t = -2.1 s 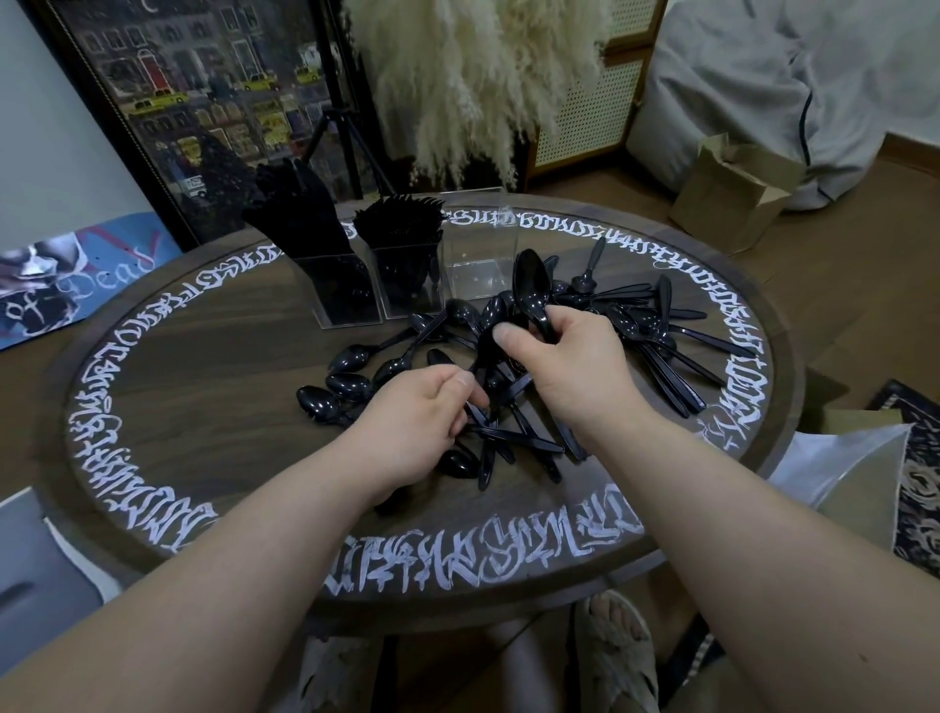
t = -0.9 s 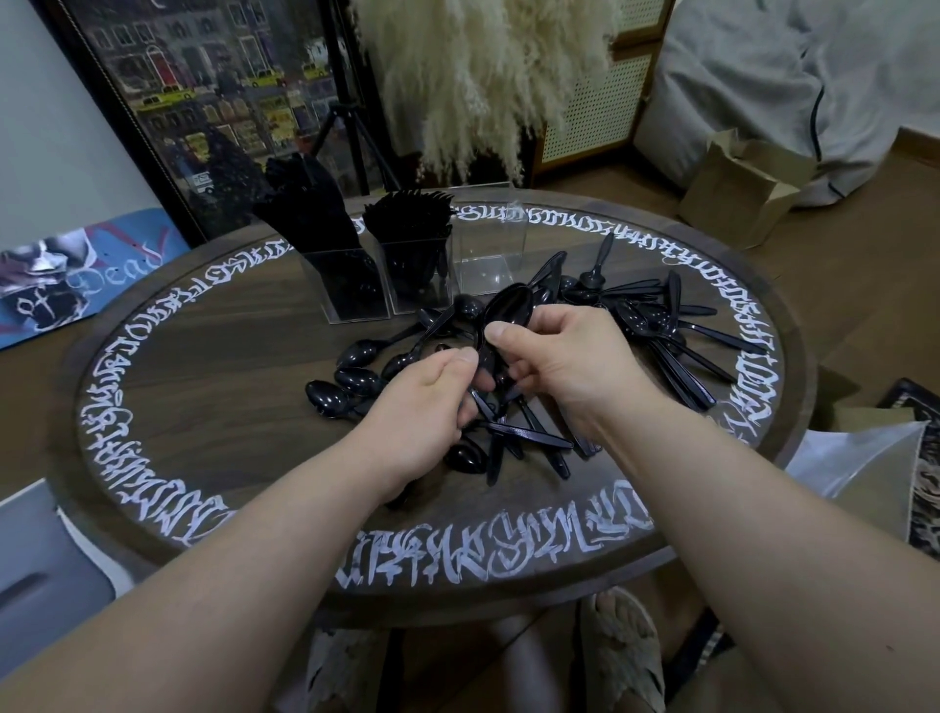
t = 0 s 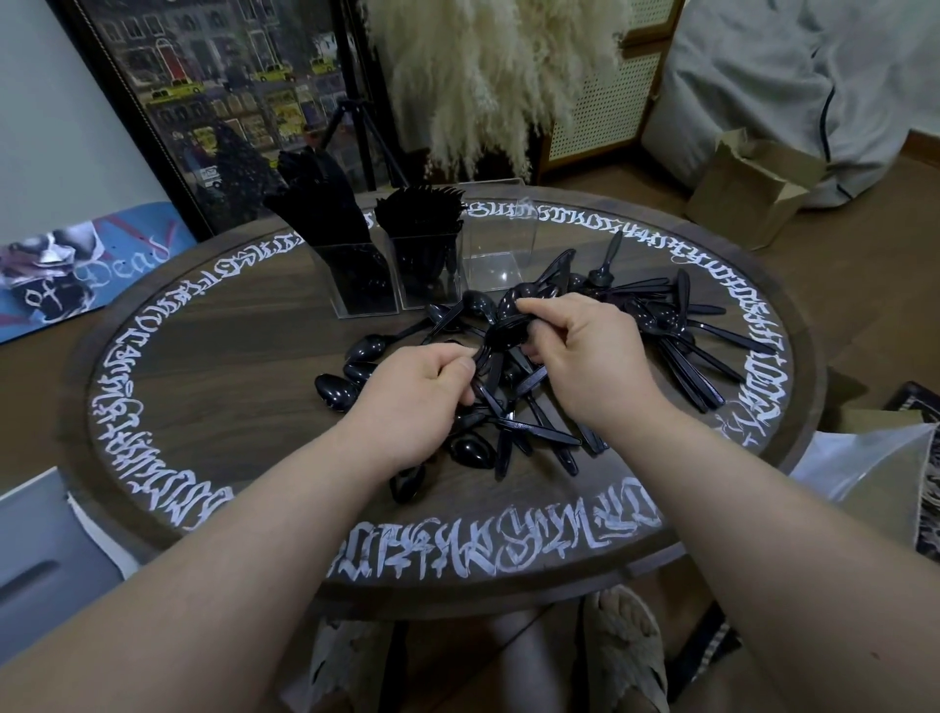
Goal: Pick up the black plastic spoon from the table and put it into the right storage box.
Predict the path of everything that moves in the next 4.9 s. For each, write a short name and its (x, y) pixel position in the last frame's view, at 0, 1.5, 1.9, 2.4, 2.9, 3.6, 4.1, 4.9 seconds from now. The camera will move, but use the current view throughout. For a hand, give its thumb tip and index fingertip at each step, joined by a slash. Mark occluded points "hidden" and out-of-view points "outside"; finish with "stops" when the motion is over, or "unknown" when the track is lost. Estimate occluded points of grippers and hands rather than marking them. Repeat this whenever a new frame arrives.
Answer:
bunch of black plastic spoons: (492, 341) (517, 190) (481, 234) (493, 240) stops
bunch of black plastic spoons: hidden hidden hidden hidden hidden (500, 327) (484, 388) (481, 360)
left hand: (467, 352)/(494, 372) (460, 246)/(458, 178) (443, 241)/(446, 174) (422, 312)/(422, 247) (471, 423)/(452, 366) (450, 386)/(429, 394) (408, 340)/(409, 347) (375, 339)/(376, 315)
right hand: (533, 317)/(510, 295) (541, 159)/(523, 143) (502, 212)/(485, 196) (489, 243)/(484, 190) (509, 366)/(526, 333) (535, 357)/(540, 366) (530, 416)/(526, 405) (524, 381)/(517, 376)

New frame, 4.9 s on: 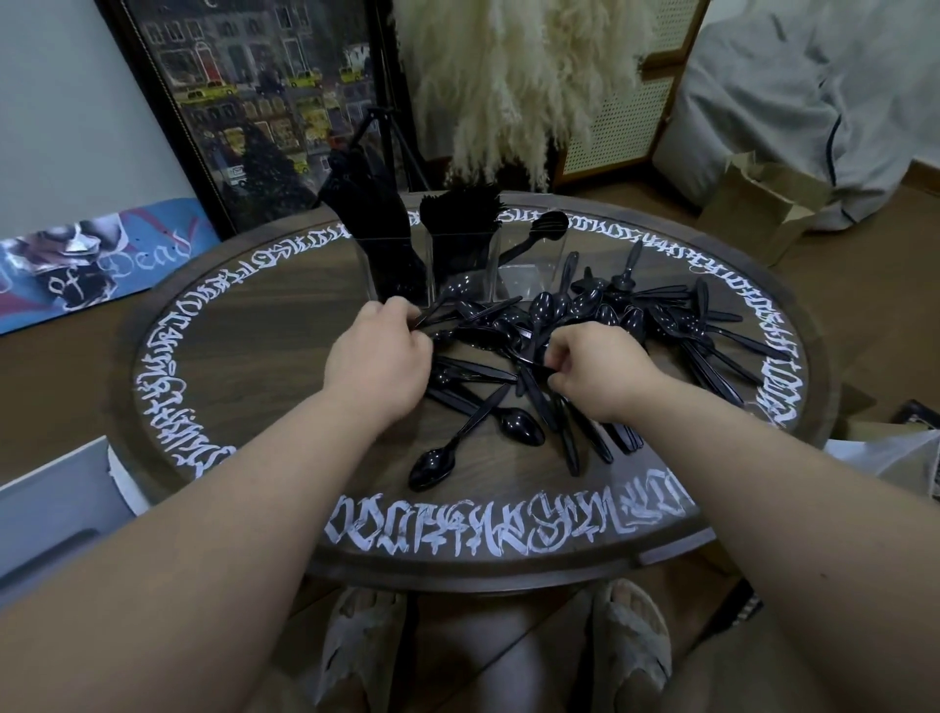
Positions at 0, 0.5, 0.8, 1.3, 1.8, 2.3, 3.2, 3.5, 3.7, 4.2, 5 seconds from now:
bunch of black plastic spoons: (514, 353) (502, 351) (542, 310) (524, 307) (529, 309) (572, 260) (570, 211) (556, 230) (553, 236) (540, 245) (541, 246)
left hand: (416, 327)/(415, 306) (497, 327)/(499, 336) (501, 305)/(495, 288) (487, 313)/(505, 328) (507, 325)/(514, 318) (526, 290)/(521, 238) (531, 216)/(521, 210) (547, 222)/(537, 210) (533, 209)/(524, 209) (528, 237)/(526, 203) (469, 443)/(445, 416)
right hand: (555, 374)/(549, 369) (496, 335)/(491, 324) (545, 290)/(534, 280) (556, 296)/(566, 290) (565, 302)/(555, 284) (640, 236)/(624, 210) (601, 188)/(584, 172) (578, 210)/(561, 194) (574, 218)/(558, 207) (554, 242)/(545, 197) (532, 400)/(537, 365)

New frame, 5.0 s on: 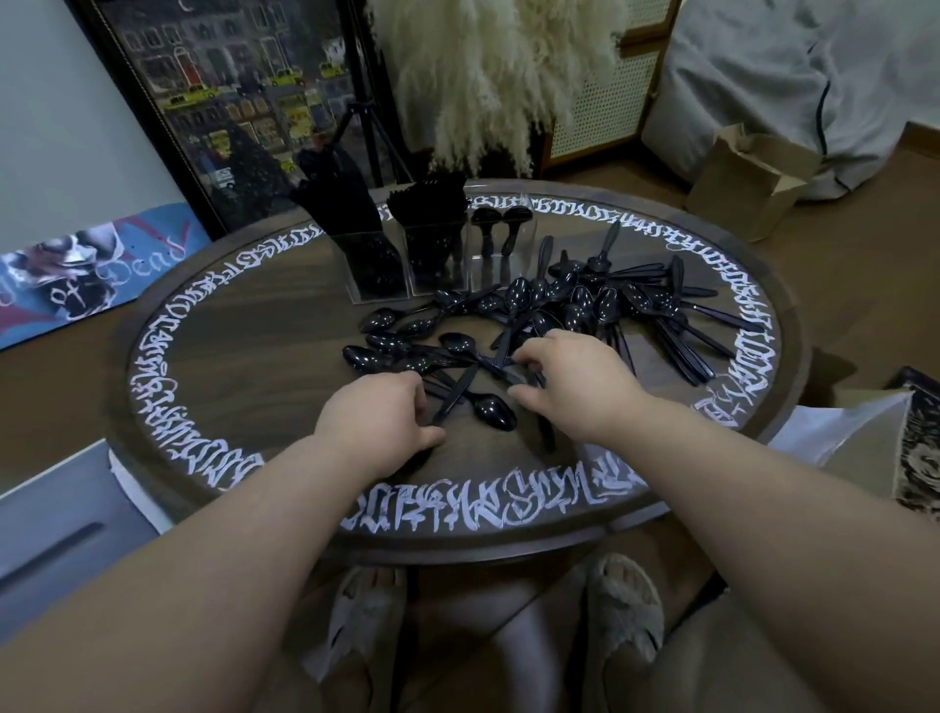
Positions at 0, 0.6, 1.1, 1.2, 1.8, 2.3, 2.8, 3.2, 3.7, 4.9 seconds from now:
bunch of black plastic spoons: hidden (472, 376) (447, 347) (427, 364) (386, 329) (381, 320) (370, 302) (416, 317) (424, 318) (573, 171)
left hand: (446, 426)/(423, 402) (365, 334)/(385, 314) (354, 279)/(369, 272) (387, 303)/(408, 295) (373, 341)/(390, 313) (366, 332)/(378, 340) (346, 314)/(364, 326) (384, 331)/(413, 339) (406, 336)/(412, 364) (469, 264)/(463, 209)
right hand: (504, 382)/(510, 348) (509, 369)/(508, 370) (479, 306)/(460, 298) (454, 326)/(453, 320) (460, 330)/(468, 298) (468, 347)/(467, 338) (471, 281)/(470, 295) (433, 317)/(439, 313) (438, 301)/(432, 275) (640, 136)/(630, 106)

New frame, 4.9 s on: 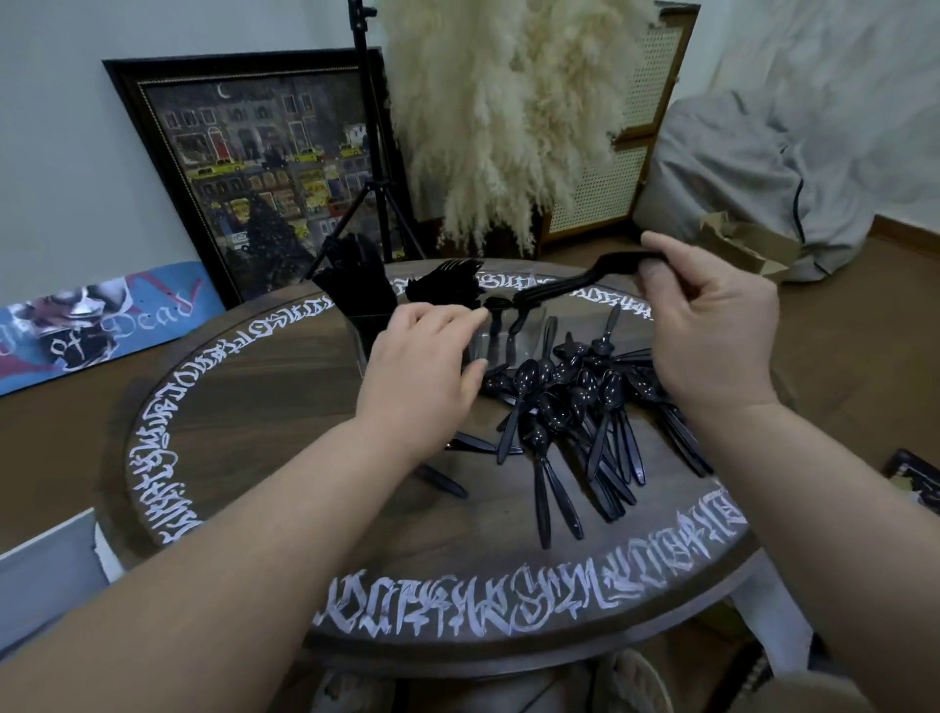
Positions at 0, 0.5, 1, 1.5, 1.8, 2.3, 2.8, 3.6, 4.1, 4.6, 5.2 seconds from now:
bunch of black plastic spoons: (585, 276) (527, 299) (524, 311) stops
bunch of black plastic spoons: hidden hidden hidden hidden hidden (395, 467) (391, 489) (358, 454) (363, 393) (381, 400) (403, 393)
left hand: (484, 357)/(480, 303) (493, 317)/(510, 282) (480, 339)/(504, 289) (391, 458)/(371, 398) (378, 451)/(378, 416) (348, 442)/(356, 429) (359, 444)/(367, 426) (346, 421)/(342, 380) (358, 393)/(369, 392) (377, 404)/(392, 394) (411, 405)/(424, 428)
right hand: (650, 256)/(640, 229) (554, 272)/(544, 260) (553, 321)/(530, 268) (490, 426)/(482, 374) (451, 453)/(456, 424) (446, 422)/(445, 412) (444, 423)/(449, 416) (432, 484)/(450, 476) (455, 463)/(476, 462) (467, 463)/(480, 461) (419, 420)/(443, 425)

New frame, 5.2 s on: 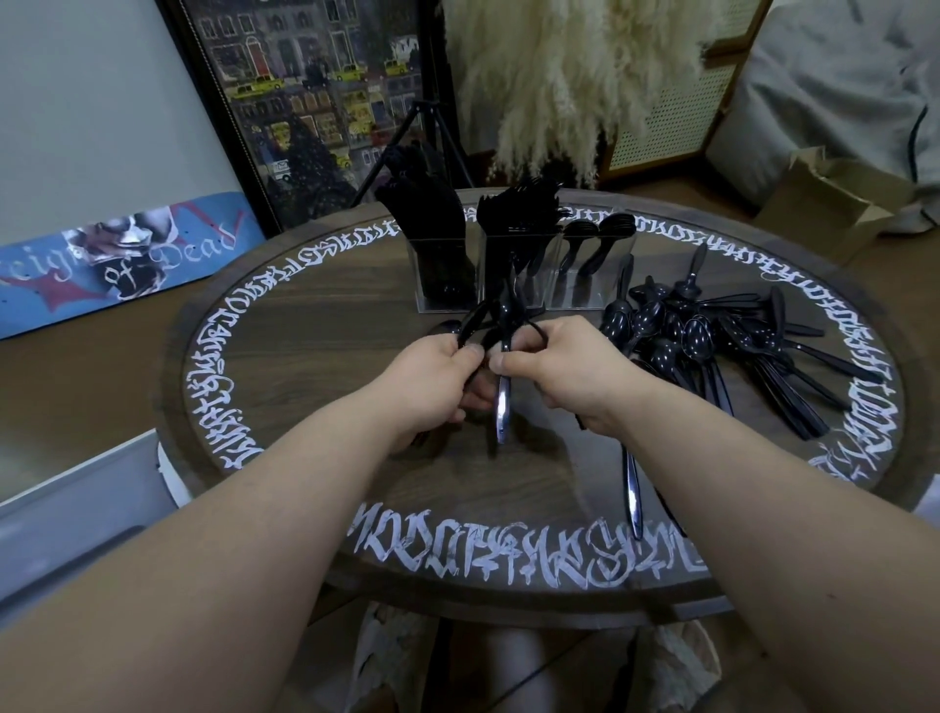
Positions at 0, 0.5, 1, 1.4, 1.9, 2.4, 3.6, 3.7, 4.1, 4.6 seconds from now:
bunch of black plastic spoons: (473, 326) (485, 334) (465, 344) (463, 318) (488, 344) (502, 323) (557, 295) (579, 282) (652, 143) (571, 225)
left hand: (480, 341)/(495, 366) (478, 346)/(495, 362) (475, 337)/(490, 350) (468, 339)/(480, 357) (491, 339)/(505, 358) (510, 338)/(503, 377) (532, 305)/(533, 298) (556, 287)/(552, 258) (549, 251)/(549, 188) (540, 263)/(550, 211)
right hand: (490, 358)/(520, 363) (489, 370)/(501, 380) (472, 356)/(464, 365) (535, 316)/(527, 322) (505, 323)/(524, 324) (520, 315)/(520, 313) (599, 287)/(576, 267) (641, 268)/(620, 246) (729, 105)/(712, 78) (581, 196)/(574, 186)

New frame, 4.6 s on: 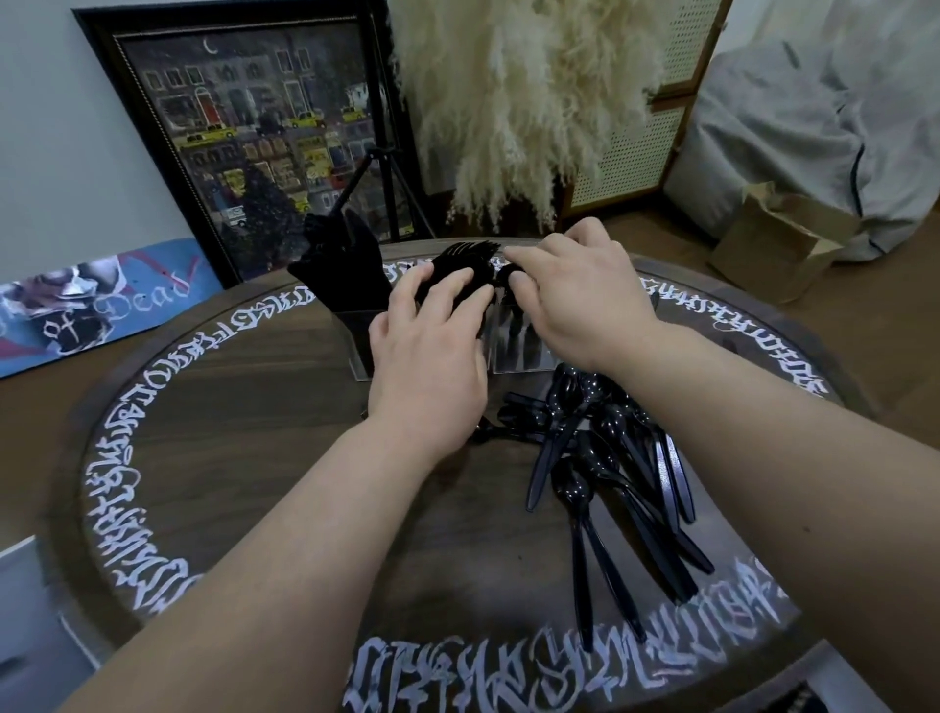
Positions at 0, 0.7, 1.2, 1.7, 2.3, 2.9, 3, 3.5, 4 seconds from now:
bunch of black plastic spoons: hidden hidden (622, 473) (627, 458) (607, 414) (581, 395) (568, 388) (549, 404) (556, 383)
left hand: (472, 336)/(481, 280) (535, 414)/(536, 350) (587, 477)/(555, 443) (608, 458)/(594, 447) (601, 486)/(588, 482) (566, 420)/(548, 449) (554, 415)/(539, 446) (535, 427)/(522, 432) (524, 401)/(533, 371)
right hand: (510, 267)/(509, 251) (615, 388)/(605, 323) (608, 496)/(640, 488) (614, 445)/(640, 448) (598, 417)/(609, 431) (567, 400)/(584, 432) (566, 398)/(581, 421) (607, 379)/(595, 368) (609, 371)/(597, 329)

